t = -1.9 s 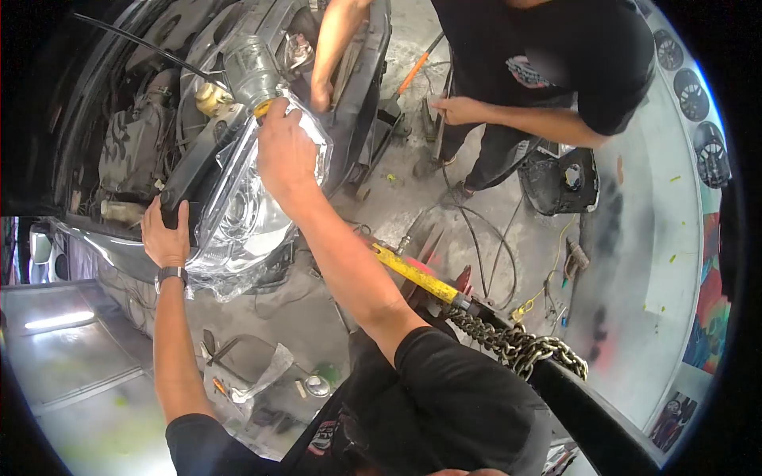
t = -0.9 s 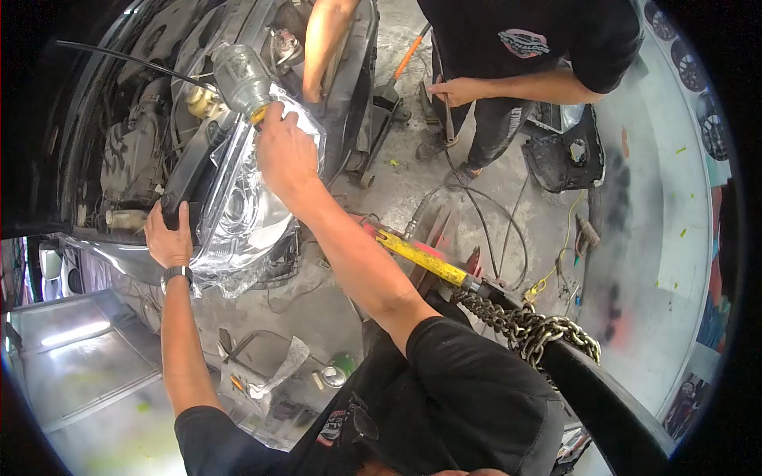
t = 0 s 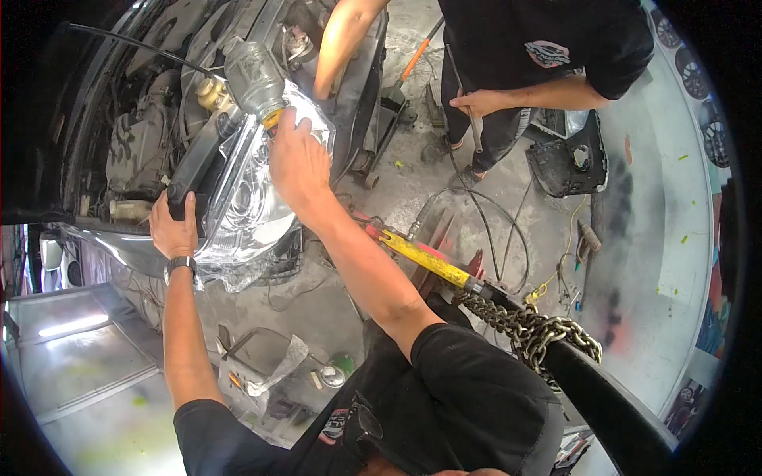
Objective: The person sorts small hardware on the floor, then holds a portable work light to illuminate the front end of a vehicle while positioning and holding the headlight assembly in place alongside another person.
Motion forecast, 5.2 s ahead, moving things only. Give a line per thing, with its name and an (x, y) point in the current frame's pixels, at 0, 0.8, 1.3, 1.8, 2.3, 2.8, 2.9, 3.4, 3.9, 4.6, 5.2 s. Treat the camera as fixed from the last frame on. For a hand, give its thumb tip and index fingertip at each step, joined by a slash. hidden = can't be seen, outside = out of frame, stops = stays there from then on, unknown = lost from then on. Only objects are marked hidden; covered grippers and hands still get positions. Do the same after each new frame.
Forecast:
caged work light with yellow handle: (264, 100) (284, 97) (333, 92) (360, 97) (351, 109) (326, 136) (329, 135) (324, 138) (328, 147) (373, 237) (376, 245)
left hand: (190, 194)/(165, 191) (190, 194)/(165, 191) (190, 194)/(165, 190) (189, 195)/(164, 193) (190, 195)/(165, 192) (191, 194)/(165, 193) (190, 194)/(164, 193) (190, 194)/(165, 193) (192, 195)/(166, 192) (193, 180)/(165, 172) (261, 79)/(213, 93)
right hand: (275, 143)/(291, 125) (295, 136)/(310, 112) (333, 128)/(353, 112) (346, 129)/(372, 118) (346, 141)/(368, 129) (340, 177)/(353, 154) (343, 174)/(355, 153) (341, 177)/(352, 156) (326, 187)/(349, 164) (361, 266)/(375, 255) (371, 276)/(385, 262)

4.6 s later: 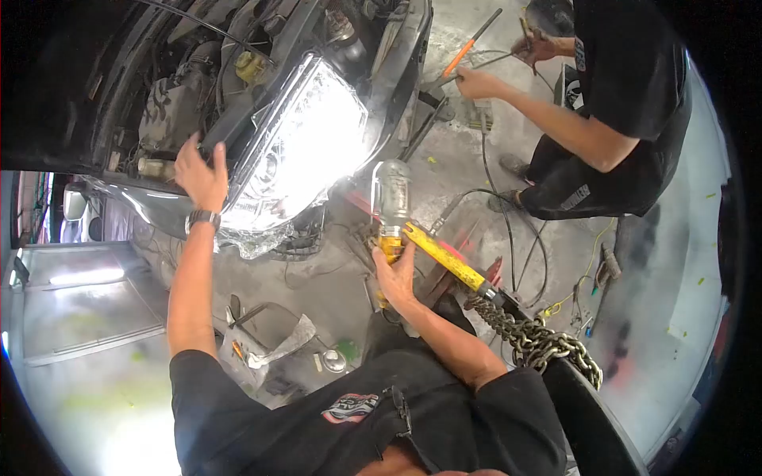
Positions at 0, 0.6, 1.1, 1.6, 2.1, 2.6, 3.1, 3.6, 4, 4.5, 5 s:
caged work light with yellow handle: (392, 223) (410, 219) (399, 184) (384, 193) (355, 186) (376, 156) (384, 143) (375, 119) stops
left hand: (222, 144)/(196, 133) (299, 56)/(251, 65) (287, 54)/(251, 63) stops
right hand: (375, 249)/(391, 241) (384, 260)/(401, 249) (369, 231)/(389, 219) (361, 239)/(382, 225) (349, 224)/(379, 210) (374, 193)/(404, 187) (385, 168)/(390, 169) (381, 158)/(380, 165) (380, 174)/(393, 159) (427, 285)/(435, 280) (461, 358)/(466, 363)

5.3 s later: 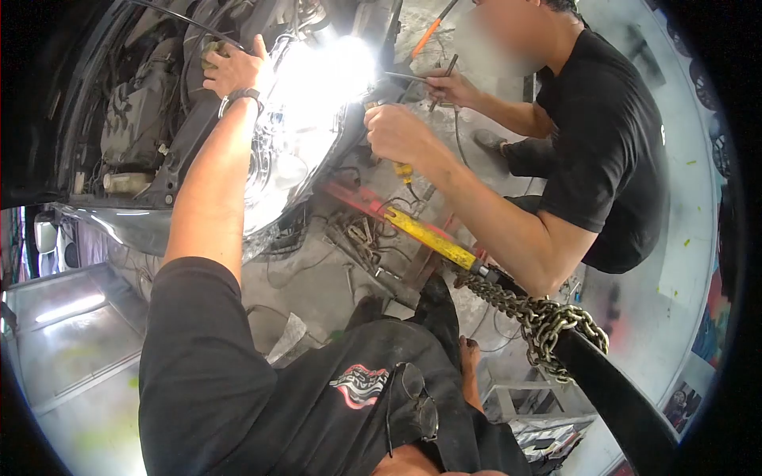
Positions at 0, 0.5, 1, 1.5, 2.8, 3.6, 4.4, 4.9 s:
caged work light with yellow handle: (369, 100) (369, 100) (369, 100) (369, 100) (386, 202) (390, 208) (383, 212) (377, 215)
right hand: (462, 336)/(465, 341) (460, 322)/(463, 326) (456, 318)/(460, 322) (453, 265)/(464, 255) (392, 245)/(402, 234) (395, 248)/(405, 236) (389, 255)/(398, 248) (388, 259)/(395, 249)

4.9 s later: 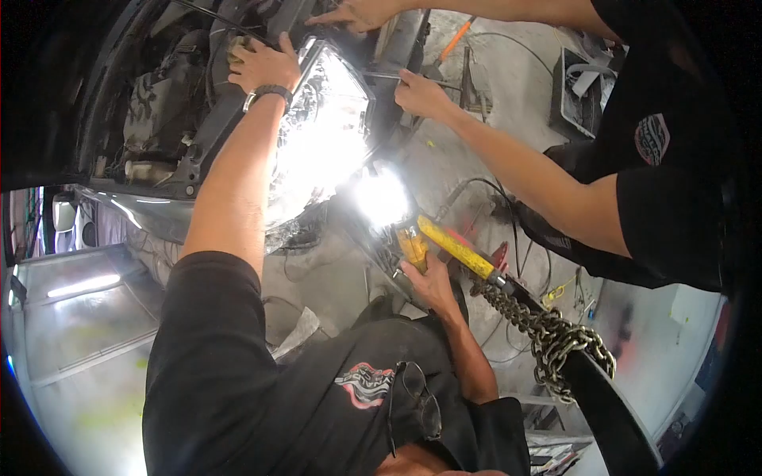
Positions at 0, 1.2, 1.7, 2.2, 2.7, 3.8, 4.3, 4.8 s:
caged work light with yellow handle: (398, 221) (397, 224) (395, 223) (392, 226) (391, 227) (389, 230) (388, 234) (388, 268)
left hand: (285, 35)/(246, 44) (281, 35)/(247, 45) (280, 36)/(247, 45) (280, 36)/(246, 43) (281, 35)/(247, 45) (281, 36)/(248, 45) (281, 36)/(246, 43) (250, 63)/(239, 54)
right hand: (406, 264)/(414, 255) (404, 267)/(412, 260) (403, 268)/(412, 258) (400, 270)/(411, 258) (401, 270)/(409, 257) (398, 269)/(408, 260) (399, 274)/(407, 265) (395, 301)/(405, 289)

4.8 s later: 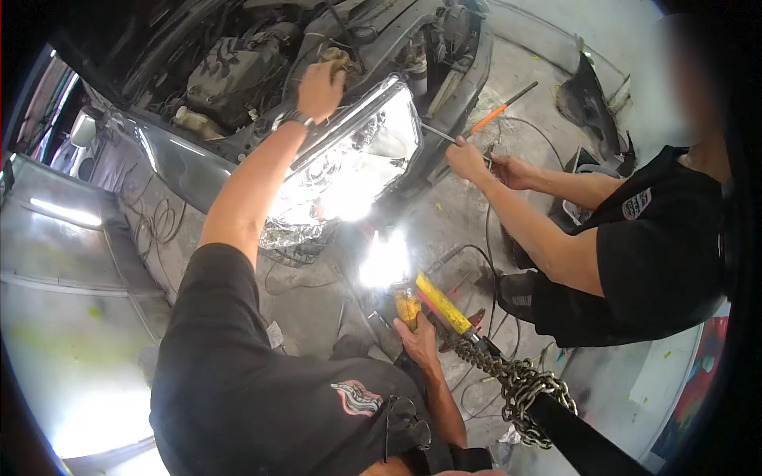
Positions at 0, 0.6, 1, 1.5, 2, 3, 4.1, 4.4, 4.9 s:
caged work light with yellow handle: (399, 286) (393, 286) (379, 280) (384, 275) (385, 290) (350, 162) (368, 120) (365, 176) (386, 233)
left hand: (341, 75)/(334, 62) (337, 103)/(332, 82) (337, 103)/(329, 81) (334, 96)/(318, 75) (298, 85)/(298, 74) (322, 104)/(304, 91) (327, 103)/(305, 87) (330, 102)/(305, 89) (334, 103)/(307, 87)
right hand: (396, 317)/(405, 310) (393, 324)/(401, 309) (383, 316)/(389, 308) (381, 313)/(388, 299) (377, 330)/(389, 327) (337, 216)/(349, 221) (363, 168)/(368, 169) (357, 226)/(372, 221) (376, 283)/(392, 280)

